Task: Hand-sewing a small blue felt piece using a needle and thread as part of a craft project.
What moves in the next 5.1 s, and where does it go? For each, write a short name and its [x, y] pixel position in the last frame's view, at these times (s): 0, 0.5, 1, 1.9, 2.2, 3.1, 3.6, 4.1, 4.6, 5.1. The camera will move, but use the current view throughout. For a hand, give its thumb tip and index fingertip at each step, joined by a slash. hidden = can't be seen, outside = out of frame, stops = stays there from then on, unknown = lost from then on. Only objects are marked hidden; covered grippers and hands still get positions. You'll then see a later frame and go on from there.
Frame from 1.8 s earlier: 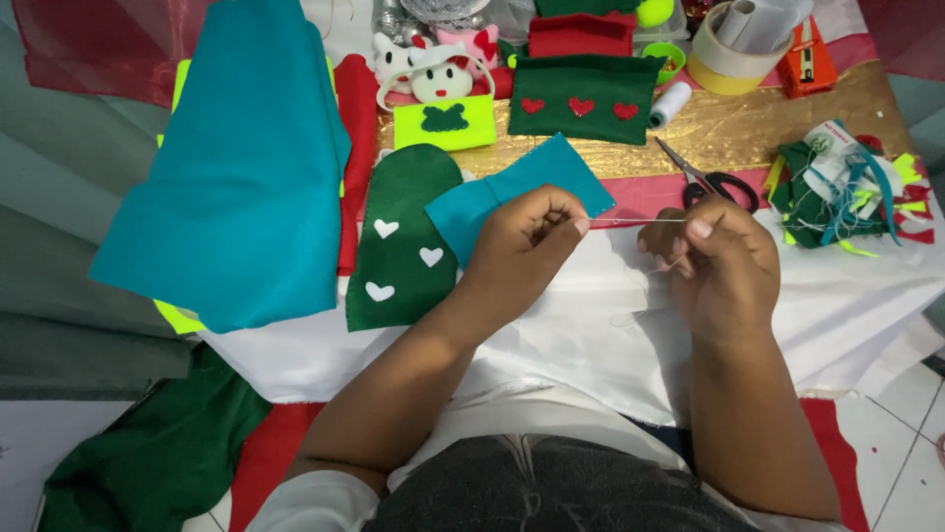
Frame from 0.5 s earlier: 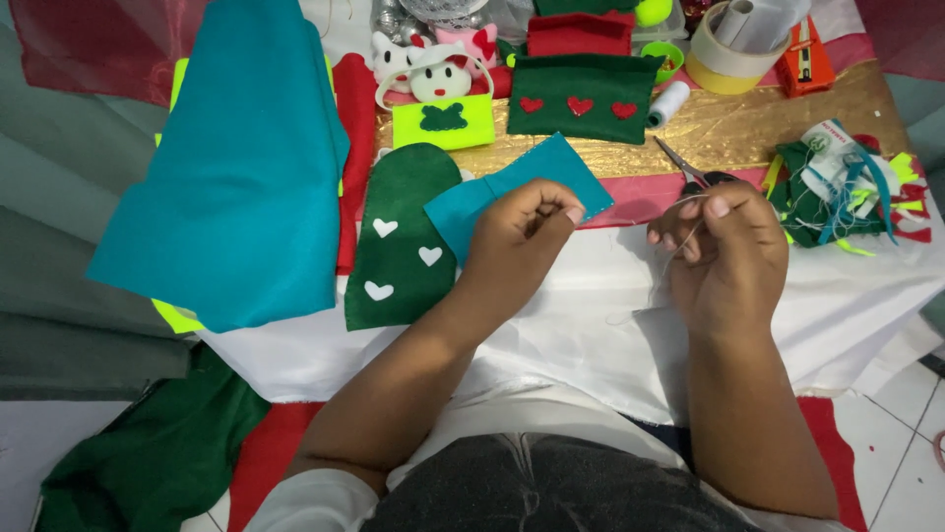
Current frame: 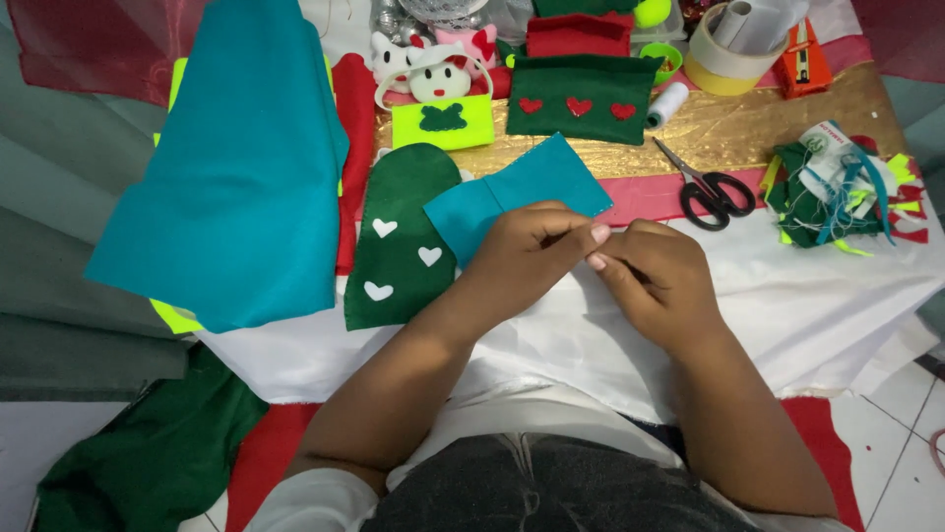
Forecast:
white sewing thread with needle: [602, 242] [590, 235] [561, 224] [623, 245] [614, 246] [608, 247] [601, 254] [600, 250] [605, 241] [608, 235]
left hand: [600, 226]/[606, 243] [582, 214]/[595, 215] [539, 185]/[557, 186] [604, 255]/[618, 238] [602, 248]/[614, 237] [593, 243]/[600, 201] [599, 246]/[607, 204] [585, 231]/[600, 195] [589, 243]/[603, 194] [598, 240]/[606, 198]
right hand: [593, 257]/[588, 257] [580, 266]/[573, 266] [586, 263]/[581, 270] [654, 228]/[642, 238] [637, 226]/[630, 239] [607, 254]/[629, 225] [605, 256]/[606, 249] [606, 246]/[609, 241] [616, 245]/[616, 242] [622, 238]/[626, 223]

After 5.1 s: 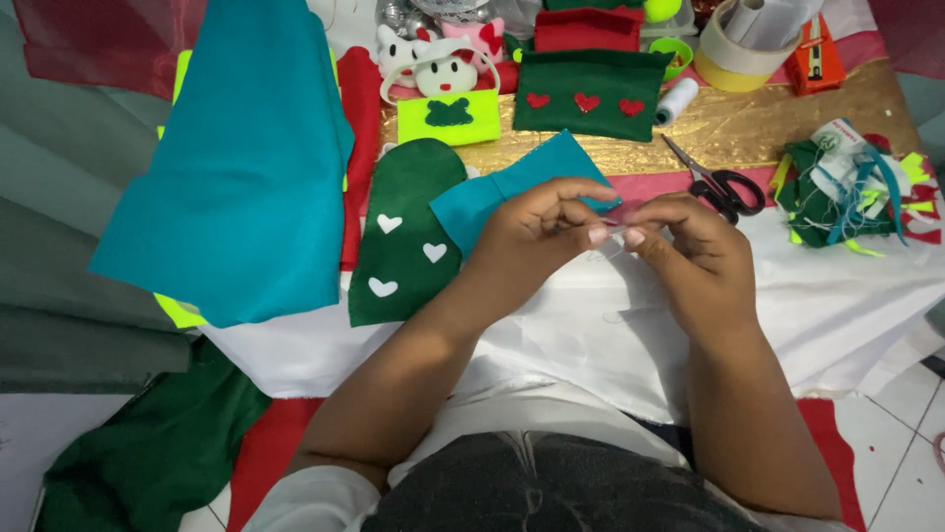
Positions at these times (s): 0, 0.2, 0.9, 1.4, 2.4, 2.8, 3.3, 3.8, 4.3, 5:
left hand: [605, 235]/[613, 193] [601, 227]/[606, 187] [602, 230]/[608, 196] [604, 234]/[617, 221] [604, 236]/[617, 226] [611, 242]/[628, 219] [614, 250]/[634, 224] [607, 237]/[617, 224] [600, 226]/[607, 214] [601, 222]/[608, 211]
right hand: [629, 234]/[633, 218] [622, 240]/[630, 206] [616, 238]/[619, 226] [617, 237]/[616, 235] [619, 237]/[614, 232] [622, 242]/[639, 209] [619, 250]/[633, 238] [617, 243]/[629, 231] [617, 227]/[615, 219] [618, 229]/[619, 219]

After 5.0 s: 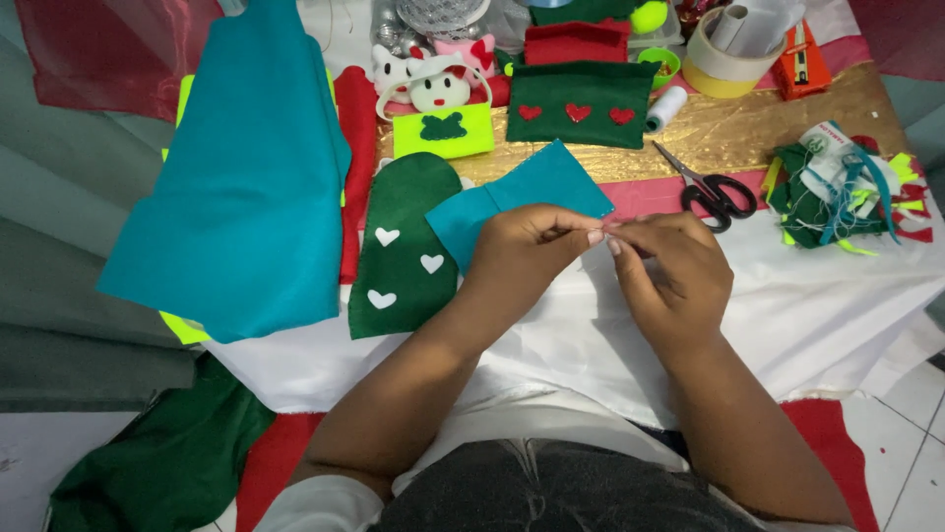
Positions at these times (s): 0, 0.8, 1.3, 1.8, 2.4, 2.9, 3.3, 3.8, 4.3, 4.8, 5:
white sewing thread with needle: [604, 233] [606, 244] [608, 245] [607, 246] [614, 247] [614, 240] [608, 242] [603, 239] [617, 225] stops
left hand: [593, 232]/[600, 221] [593, 239]/[603, 227] [596, 253]/[607, 216] [594, 248]/[604, 220] [597, 255]/[609, 245] [596, 253]/[605, 238] [592, 246]/[602, 240] [588, 232]/[593, 230] [572, 226]/[580, 233] stops
right hand: [609, 238]/[610, 228] [615, 238]/[611, 230] [626, 234]/[620, 233] [619, 242]/[614, 245] [619, 242]/[615, 242] [628, 236]/[620, 236] [617, 241]/[613, 237] [606, 247]/[606, 246] [653, 229]/[640, 241] [670, 226]/[653, 236] [673, 226]/[655, 237]

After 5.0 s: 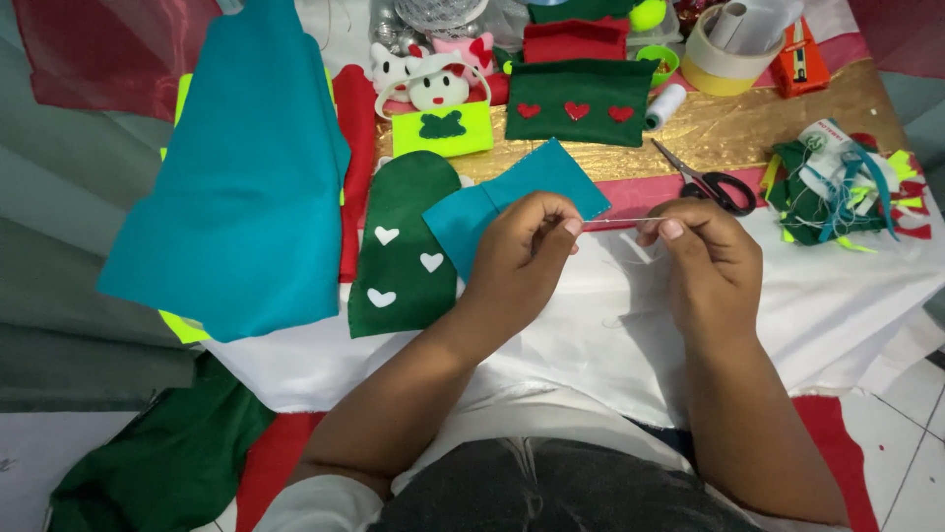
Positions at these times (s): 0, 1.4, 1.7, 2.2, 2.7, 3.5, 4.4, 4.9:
white sewing thread with needle: [622, 220] [598, 236] [589, 235] [571, 241] [578, 253] [613, 251] [606, 239] [604, 235]
left hand: [570, 221]/[578, 230] [591, 226]/[603, 225] [582, 222]/[593, 222] [560, 210]/[575, 214] [568, 223]/[580, 205] [600, 264]/[610, 257] [595, 250]/[604, 245] [592, 238]/[599, 232]
right hand: [671, 223]/[654, 234] [582, 264]/[577, 261] [575, 265]/[570, 260] [573, 268]/[574, 271] [596, 257]/[589, 265] [627, 234]/[622, 224] [606, 244]/[612, 238] [593, 252]/[600, 249]

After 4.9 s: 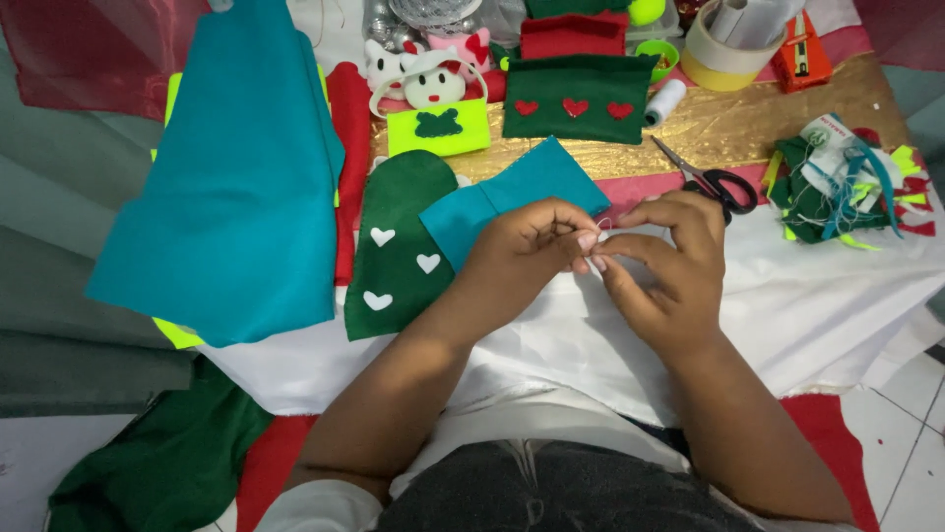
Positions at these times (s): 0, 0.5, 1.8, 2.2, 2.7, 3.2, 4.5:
right hand: [591, 251]/[598, 247] [592, 241]/[604, 234] [616, 242]/[617, 243] [611, 245]/[614, 239] [606, 247]/[604, 248] [641, 237]/[629, 249] [611, 250]/[605, 256]

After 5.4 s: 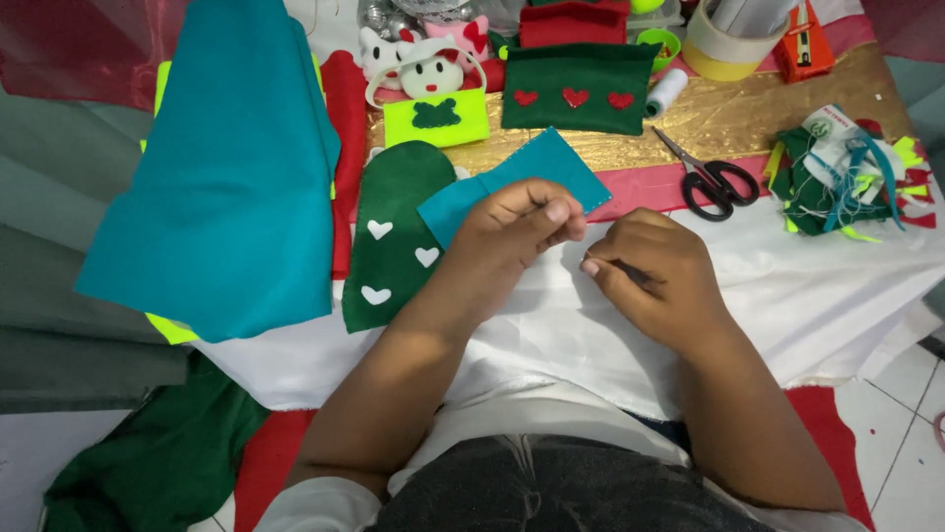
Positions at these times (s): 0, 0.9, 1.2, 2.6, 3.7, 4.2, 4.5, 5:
white sewing thread with needle: [579, 242] [619, 252] [609, 233] [605, 244] [611, 235] [614, 239] [611, 243] [643, 226]
left hand: [561, 205]/[576, 206] [608, 259]/[619, 251] [595, 236]/[605, 229] [599, 236]/[609, 233] [585, 228]/[601, 197] [600, 242]/[610, 235] [589, 244]/[602, 248] [591, 244]/[594, 255]
right hand: [587, 258]/[583, 268] [633, 230]/[627, 219] [612, 243]/[622, 221] [597, 253]/[603, 250] [612, 233]/[621, 238] [608, 240]/[617, 239] [608, 249]/[617, 238] [679, 213]/[685, 217]

